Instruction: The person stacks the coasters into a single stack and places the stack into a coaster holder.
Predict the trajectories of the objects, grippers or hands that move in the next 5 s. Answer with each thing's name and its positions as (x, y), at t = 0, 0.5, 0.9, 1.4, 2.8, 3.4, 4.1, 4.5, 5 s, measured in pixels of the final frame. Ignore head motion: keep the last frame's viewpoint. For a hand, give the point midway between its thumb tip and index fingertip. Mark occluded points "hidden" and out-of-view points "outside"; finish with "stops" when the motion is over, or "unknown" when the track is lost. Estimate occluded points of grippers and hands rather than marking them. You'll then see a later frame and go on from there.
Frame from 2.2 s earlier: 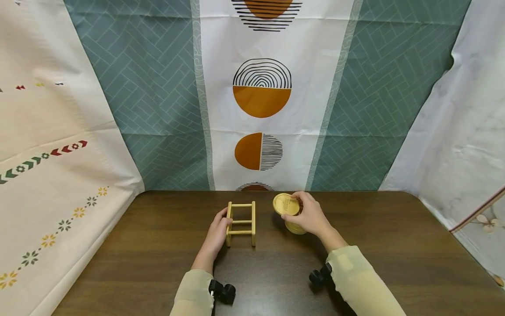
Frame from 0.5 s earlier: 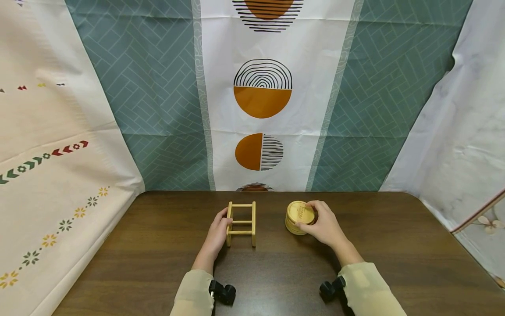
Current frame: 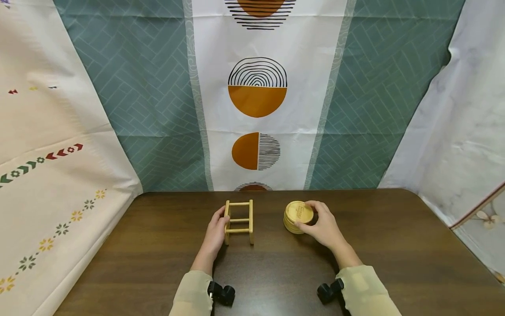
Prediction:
left hand: (224, 211) (223, 209) (224, 203) (235, 202) (281, 206) (285, 213) (287, 215) (284, 214) (279, 213)
right hand: (298, 214) (303, 210) (303, 211) (303, 212) (303, 211) (303, 211) (303, 211) (307, 210) (310, 207)

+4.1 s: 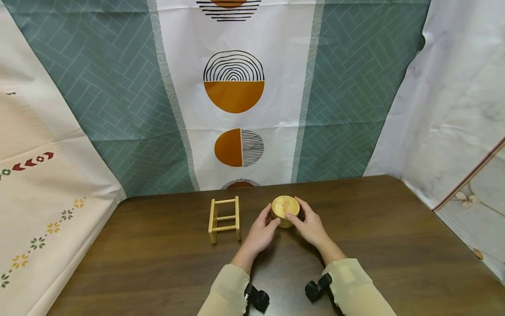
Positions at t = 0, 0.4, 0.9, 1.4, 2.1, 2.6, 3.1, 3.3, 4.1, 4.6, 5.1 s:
stack of round bamboo coasters: (285, 214) (285, 214) (285, 214) (286, 213) (287, 215) (292, 217) (287, 220) (284, 222) stops
left hand: (273, 210) (270, 209) (265, 208) (267, 209) (275, 209) (282, 215) (283, 222) (284, 222) (284, 227) stops
right hand: (289, 206) (293, 204) (296, 201) (296, 198) (288, 202) (288, 206) (282, 212) (280, 214) (278, 222) stops

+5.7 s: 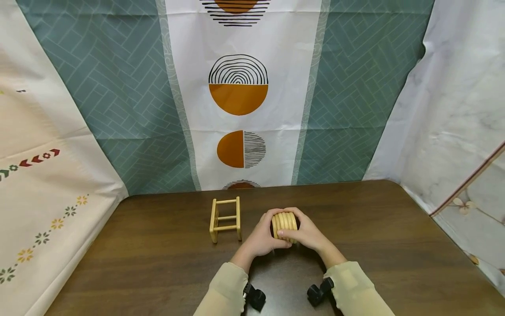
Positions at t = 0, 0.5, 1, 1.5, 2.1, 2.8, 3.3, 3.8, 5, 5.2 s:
stack of round bamboo coasters: (284, 226) (281, 224) (278, 219) (272, 214) (261, 209) (244, 207) (236, 207) (231, 207) (227, 208) (232, 208)
left hand: (286, 227) (283, 226) (280, 221) (273, 216) (263, 210) (245, 207) (237, 209) (232, 208) (229, 209) (234, 210)
right hand: (278, 222) (275, 220) (272, 216) (265, 210) (255, 205) (237, 203) (229, 203) (224, 202) (220, 203) (225, 204)

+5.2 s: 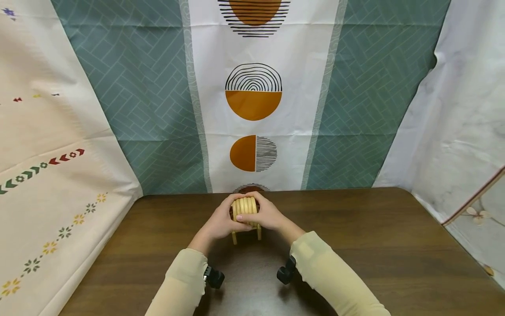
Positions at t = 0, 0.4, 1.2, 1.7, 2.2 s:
stack of round bamboo coasters: (245, 210) (257, 211) (277, 215) stops
wooden coaster holder rack: (246, 223) (260, 225) (278, 226) stops
left hand: (246, 212) (260, 213) (278, 216) stops
right hand: (238, 206) (250, 209) (272, 212) stops

